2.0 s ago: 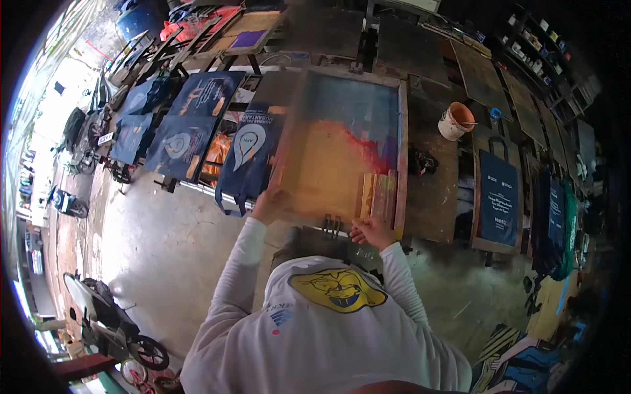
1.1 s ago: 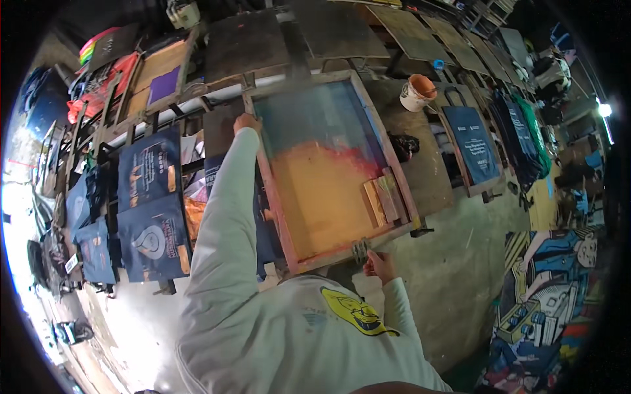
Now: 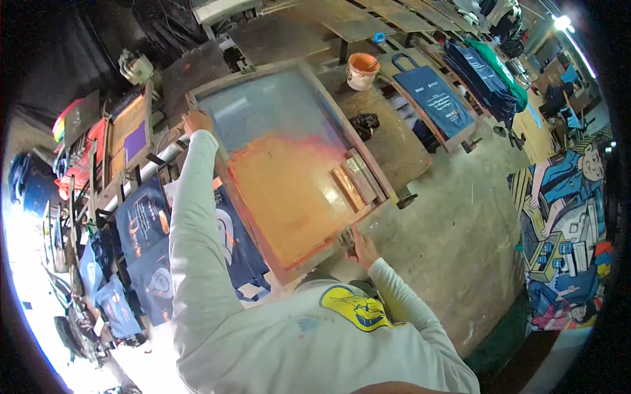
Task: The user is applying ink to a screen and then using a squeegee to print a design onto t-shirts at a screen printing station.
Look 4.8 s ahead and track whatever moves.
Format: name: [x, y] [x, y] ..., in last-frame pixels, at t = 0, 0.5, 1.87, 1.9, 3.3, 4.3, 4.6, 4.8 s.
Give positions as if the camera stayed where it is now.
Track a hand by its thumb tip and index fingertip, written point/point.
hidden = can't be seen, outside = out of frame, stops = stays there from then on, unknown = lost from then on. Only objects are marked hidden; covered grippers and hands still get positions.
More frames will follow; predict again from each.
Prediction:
wooden screen printing frame: [286, 165] [333, 118] [451, 63] [449, 63] [432, 85] [430, 95] stops
left hand: [201, 108]/[194, 114] [231, 9]/[216, 19] outside outside [384, 20]/[375, 22] [372, 51]/[366, 51] [373, 58]/[361, 52] [374, 57]/[362, 48]
right hand: [357, 225]/[347, 244] [415, 213]/[399, 232] [481, 130]/[474, 141] [480, 127]/[473, 139] [482, 121]/[480, 134] [475, 127]/[472, 138] stops

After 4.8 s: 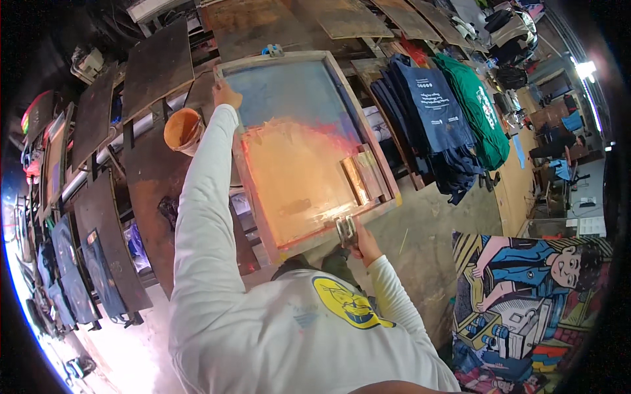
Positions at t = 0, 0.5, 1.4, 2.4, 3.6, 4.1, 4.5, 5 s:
wooden screen printing frame: [302, 151] [314, 152] [326, 156] [328, 156] [315, 149] stops
left hand: [235, 91]/[220, 79] [273, 204]/[268, 198] [344, 241]/[342, 244] [317, 243]/[316, 245] [267, 219]/[267, 230] [263, 217]/[264, 229] [261, 216]/[258, 218] [260, 215]/[256, 219]
right hand: [358, 217]/[348, 237] [359, 220]/[351, 236] [356, 227]/[360, 239] [376, 222]/[375, 228] [394, 170]/[392, 180] [390, 170]/[389, 180] stops

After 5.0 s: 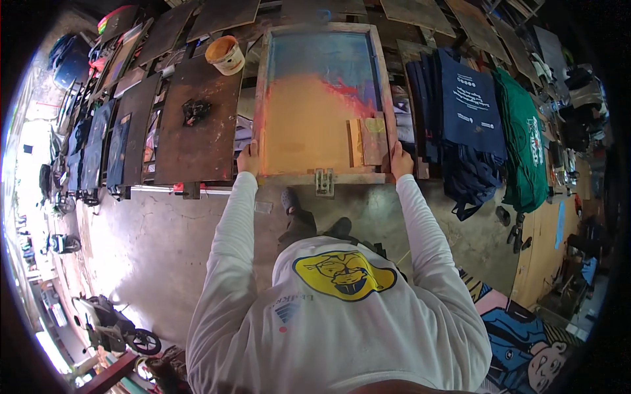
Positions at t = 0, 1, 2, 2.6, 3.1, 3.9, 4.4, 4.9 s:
small white bucket of orange ink: [225, 55] [225, 55] [225, 55] [230, 54] [243, 60] [303, 159] [299, 249] [274, 347]
ink spatula with dark handle: [238, 45] [238, 45] hidden hidden [259, 69] [324, 168] [311, 239] [283, 328]
left hand: [252, 141]/[252, 147] [280, 110]/[266, 93] [250, 172]/[245, 169] [241, 76]/[223, 70] [258, 79]/[234, 61] [314, 181]/[278, 142] [313, 253]/[269, 228] [290, 338]/[251, 327]
right hand: [398, 141]/[393, 153] [405, 150]/[408, 159] [398, 146]/[397, 153] [428, 165]/[427, 170] [355, 139]/[357, 134] [347, 172]/[342, 164] [321, 242]/[314, 236] [290, 332]/[285, 325]

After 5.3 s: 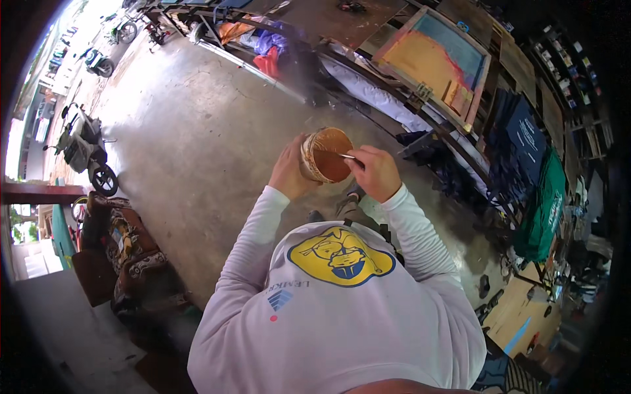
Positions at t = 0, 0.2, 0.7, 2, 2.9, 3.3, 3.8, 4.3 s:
small white bucket of orange ink: [325, 156] [349, 137] [430, 91] outside [465, 33] [464, 45] [440, 48] [353, 84]
ink spatula with dark handle: [343, 156] [373, 148] [424, 104] [436, 32] [469, 60] [460, 80] [441, 77] [384, 93]
left hand: [323, 181]/[305, 134] [335, 166]/[321, 120] [393, 135]/[388, 88] [407, 37]/[413, 18] [427, 72]/[435, 48] [418, 74]/[437, 50] [385, 80]/[415, 52] [314, 117]/[348, 76]
right hand: [350, 161]/[350, 154] [386, 154]/[387, 147] [431, 111]/[432, 105] [445, 38]/[446, 36] [483, 74]/[481, 67] [469, 85]/[471, 86] [455, 87]/[459, 88] [397, 102]/[401, 101]

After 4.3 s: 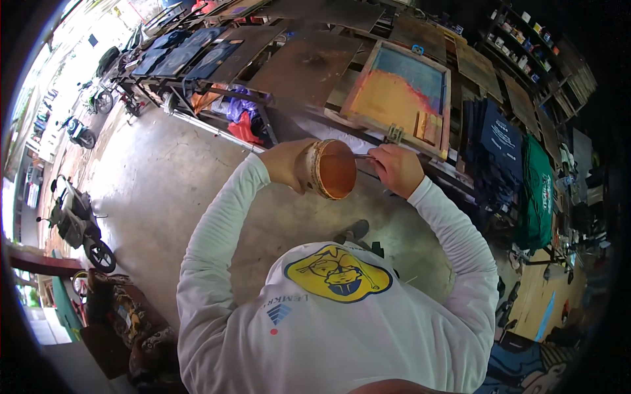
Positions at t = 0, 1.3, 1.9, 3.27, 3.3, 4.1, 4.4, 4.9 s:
small white bucket of orange ink: [328, 169] [365, 161] [390, 145] [264, 239] [266, 240] [360, 161] [364, 137] [352, 90]
ink spatula with dark handle: [359, 157] [393, 147] [416, 138] [301, 243] [303, 244] [411, 149] [420, 122] [388, 117]
left hand: [297, 193]/[321, 145] [356, 186]/[353, 135] [374, 162]/[377, 118] [275, 259]/[233, 231] [276, 261]/[235, 233] [361, 187]/[339, 147] [371, 163]/[345, 128] [360, 110]/[339, 86]
right hand: [372, 162]/[376, 160] [401, 154]/[403, 149] [428, 148]/[429, 143] [328, 246]/[320, 260] [328, 249]/[319, 263] [424, 169]/[412, 174] [431, 136]/[420, 137] [402, 121]/[402, 124]

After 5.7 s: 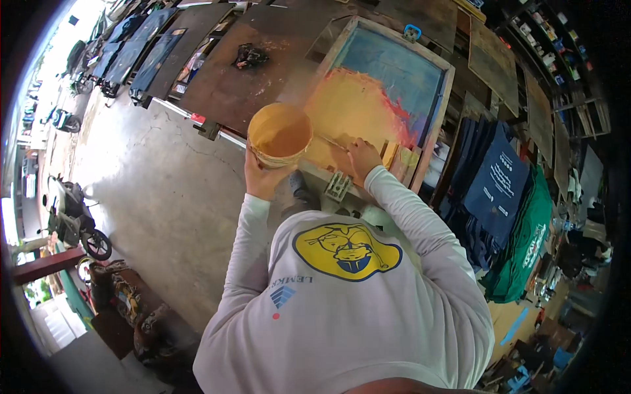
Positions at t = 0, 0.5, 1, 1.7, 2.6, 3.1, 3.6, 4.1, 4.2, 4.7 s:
small white bucket of orange ink: [279, 135] [266, 140] [273, 130] [275, 126] [272, 169] [272, 193] [251, 180] [207, 183] stops
ink spatula with dark handle: [335, 144] [332, 141] [340, 135] [337, 141] [346, 137] [351, 151] [331, 188] [241, 194] [233, 207] [227, 211]
left hand: [296, 166]/[266, 131] [287, 170]/[254, 139] [288, 160]/[259, 127] [288, 157]/[259, 120] [291, 200]/[256, 165] [291, 222]/[253, 188] [253, 200]/[214, 161] [200, 190]/[170, 164] [199, 190]/[172, 163] [206, 187]/[173, 161]
right hand: [349, 159]/[349, 149] [353, 157]/[348, 148] [356, 149]/[353, 143] [358, 149]/[355, 143] [358, 152]/[356, 147] [363, 156]/[364, 162] [352, 206]/[347, 206] [271, 224]/[267, 214] [257, 233]/[253, 223] [245, 232]/[244, 227]

